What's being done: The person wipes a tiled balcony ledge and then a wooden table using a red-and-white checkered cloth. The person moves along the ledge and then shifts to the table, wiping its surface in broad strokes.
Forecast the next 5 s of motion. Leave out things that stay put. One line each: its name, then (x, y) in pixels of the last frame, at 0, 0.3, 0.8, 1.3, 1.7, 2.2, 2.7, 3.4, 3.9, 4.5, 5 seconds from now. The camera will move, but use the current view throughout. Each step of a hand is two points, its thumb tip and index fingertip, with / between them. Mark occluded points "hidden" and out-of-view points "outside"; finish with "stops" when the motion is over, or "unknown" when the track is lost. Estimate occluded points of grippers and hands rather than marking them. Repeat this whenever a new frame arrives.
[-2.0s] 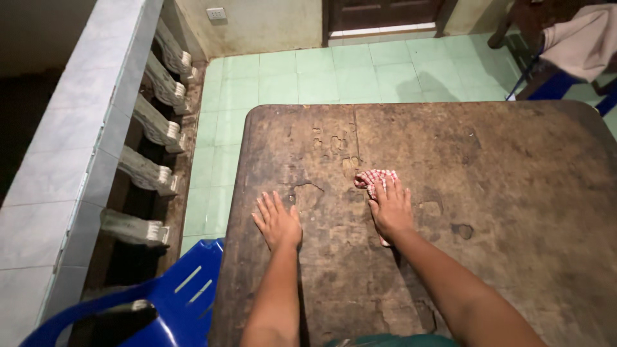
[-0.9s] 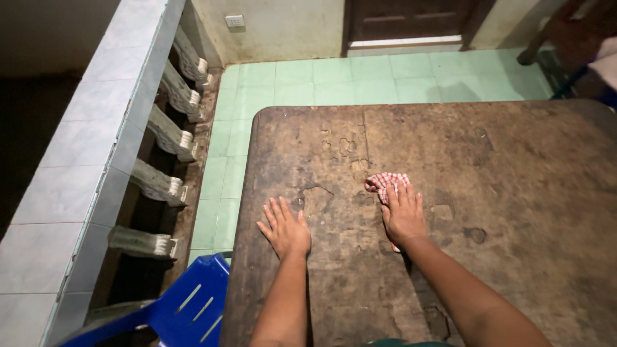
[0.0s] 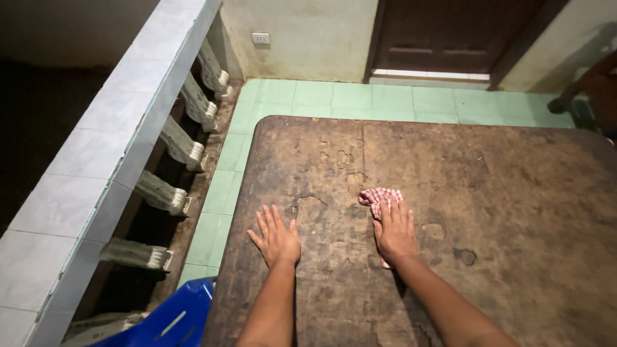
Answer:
red-and-white checkered cloth: (382, 200) (380, 206) (382, 202) (381, 201) (375, 190) (371, 194) (367, 197) (363, 200) stops
worn wooden table: (437, 241) (433, 243) (435, 238) (433, 238) (431, 221) (430, 228) (431, 232) (431, 235) (431, 237) (431, 234) (431, 229)
left hand: (293, 221)/(272, 206) (295, 232)/(271, 219) (299, 242)/(273, 225) (299, 236)/(273, 217) (277, 217)/(245, 210) (256, 217)/(241, 228) (251, 218)/(241, 229) (246, 228)/(238, 234) (236, 244)/(236, 253) (235, 243)/(237, 253) (233, 239)/(235, 245)
right hand: (375, 222)/(384, 200) (374, 226)/(383, 204) (374, 226)/(384, 201) (369, 224)/(382, 198) (362, 209)/(377, 186) (354, 215)/(372, 193) (350, 219)/(367, 199) (347, 225)/(362, 204) (345, 229)/(359, 208) (343, 229)/(357, 207) (343, 226)/(358, 203)

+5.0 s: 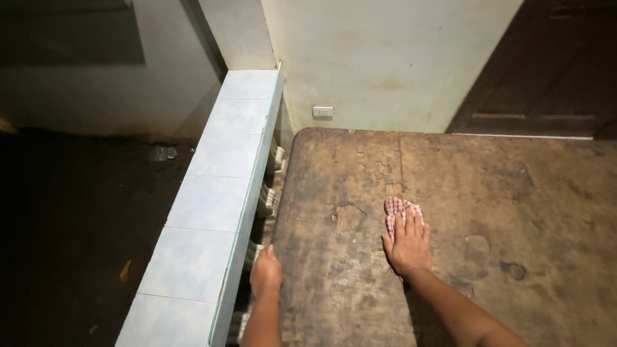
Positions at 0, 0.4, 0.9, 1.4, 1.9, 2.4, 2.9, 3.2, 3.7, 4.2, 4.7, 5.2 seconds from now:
red-and-white checkered cloth: (402, 211) (402, 211) (393, 231) (313, 324) (487, 295) (540, 335) outside (616, 320) (604, 251) (531, 157) (563, 145) (558, 177)
left hand: (270, 247)/(270, 253) (276, 248)/(262, 236) (327, 314)/(306, 289) (287, 345)/(267, 329) (366, 337)/(350, 312) outside/(514, 321) outside/(538, 317) (582, 345)/(553, 307) (581, 297)/(547, 261) (558, 232)/(526, 203) (549, 224)/(517, 198) (541, 221)/(512, 202)
right hand: (384, 237)/(400, 214) (383, 237)/(400, 214) (379, 247)/(384, 228) outside/(320, 323) (495, 311)/(479, 292) outside outside outside/(607, 334) (593, 282)/(589, 258) (533, 165)/(526, 161) (554, 150)/(540, 150) (571, 185)/(556, 186)

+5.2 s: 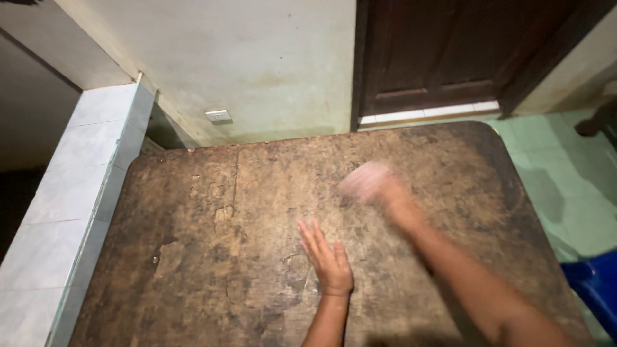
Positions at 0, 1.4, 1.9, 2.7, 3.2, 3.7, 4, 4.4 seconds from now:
red-and-white checkered cloth: (366, 181) (414, 185) (509, 194) (492, 257) (559, 275) outside outside outside
left hand: (339, 238)/(313, 220) (356, 217)/(344, 202) (416, 263)/(391, 237) (439, 319)/(409, 289) outside/(422, 311) outside outside outside/(482, 334)
right hand: (377, 189)/(366, 190) (414, 195)/(404, 189) (509, 207)/(511, 196) (494, 286)/(499, 261) (539, 302)/(563, 276) outside outside outside/(520, 324)

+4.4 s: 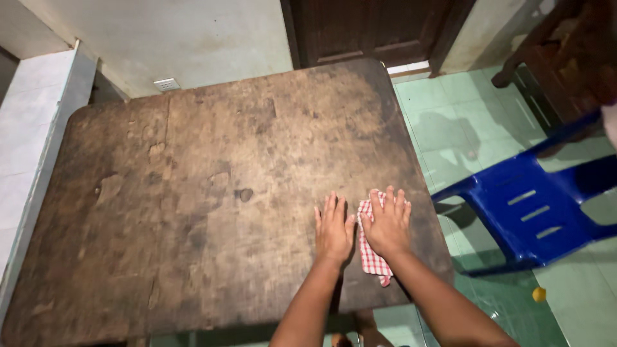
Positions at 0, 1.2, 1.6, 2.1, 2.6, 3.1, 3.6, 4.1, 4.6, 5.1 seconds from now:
red-and-white checkered cloth: (374, 236) (295, 191) (264, 281) (263, 215) (240, 226) (185, 332) (168, 258) (150, 260) (136, 240) (106, 208)
left hand: (353, 216)/(342, 196) (288, 201)/(270, 179) (249, 237)/(229, 214) (223, 262)/(208, 242) (193, 276)/(173, 256) (154, 295)/(131, 276) (129, 308)/(107, 292) (118, 307)/(99, 293) (134, 280)/(114, 270) (102, 233)/(86, 227)
right hand: (362, 216)/(375, 191) (281, 184)/(293, 157) (249, 238)/(244, 217) (249, 230)/(259, 201) (245, 231)/(242, 224) (166, 297)/(163, 289) (170, 276)/(168, 254) (155, 280)/(145, 259) (139, 265)/(134, 244) (105, 234)/(99, 214)

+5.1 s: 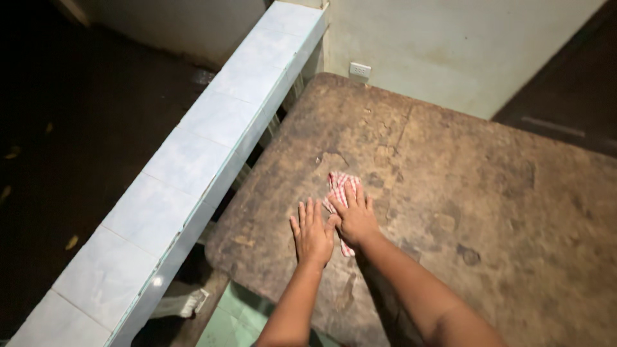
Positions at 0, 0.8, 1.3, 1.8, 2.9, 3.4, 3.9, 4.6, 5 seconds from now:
red-and-white checkered cloth: (341, 194) (307, 186) (252, 234) (265, 175) (354, 119) (355, 93) (352, 90) (321, 118) (254, 144)
left hand: (333, 219)/(317, 202) (299, 197)/(294, 175) (276, 186)/(273, 164) (268, 175)/(265, 155) (330, 130)/(325, 112) (326, 120)/(318, 100) (326, 120)/(313, 101) (287, 134)/(283, 120) (261, 155)/(260, 139)
right hand: (331, 218)/(331, 195) (298, 206)/(305, 186) (251, 191)/(262, 175) (246, 184)/(258, 171) (339, 127)/(350, 114) (340, 93)/(352, 81) (344, 92)/(351, 80) (310, 128)/(312, 114) (243, 157)/(247, 138)

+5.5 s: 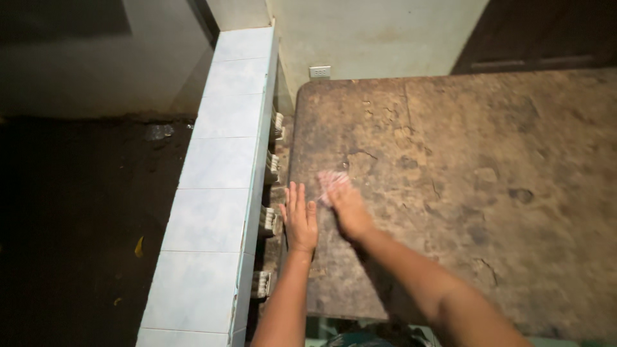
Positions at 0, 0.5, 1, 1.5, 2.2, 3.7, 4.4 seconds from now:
red-and-white checkered cloth: (333, 185) (320, 207) (304, 237) (338, 231) (366, 324) (456, 275) (519, 284)
left hand: (312, 202)/(301, 185) (312, 228)/(304, 210) (301, 241)/(293, 223) (317, 229)/(309, 209) (378, 219)/(372, 199) (442, 250)/(435, 232) (504, 278)/(484, 249)
right hand: (335, 203)/(327, 187) (328, 237)/(320, 210) (297, 255)/(297, 237) (351, 241)/(340, 223) (375, 308)/(357, 296) (473, 308)/(451, 289) (533, 316)/(522, 292)

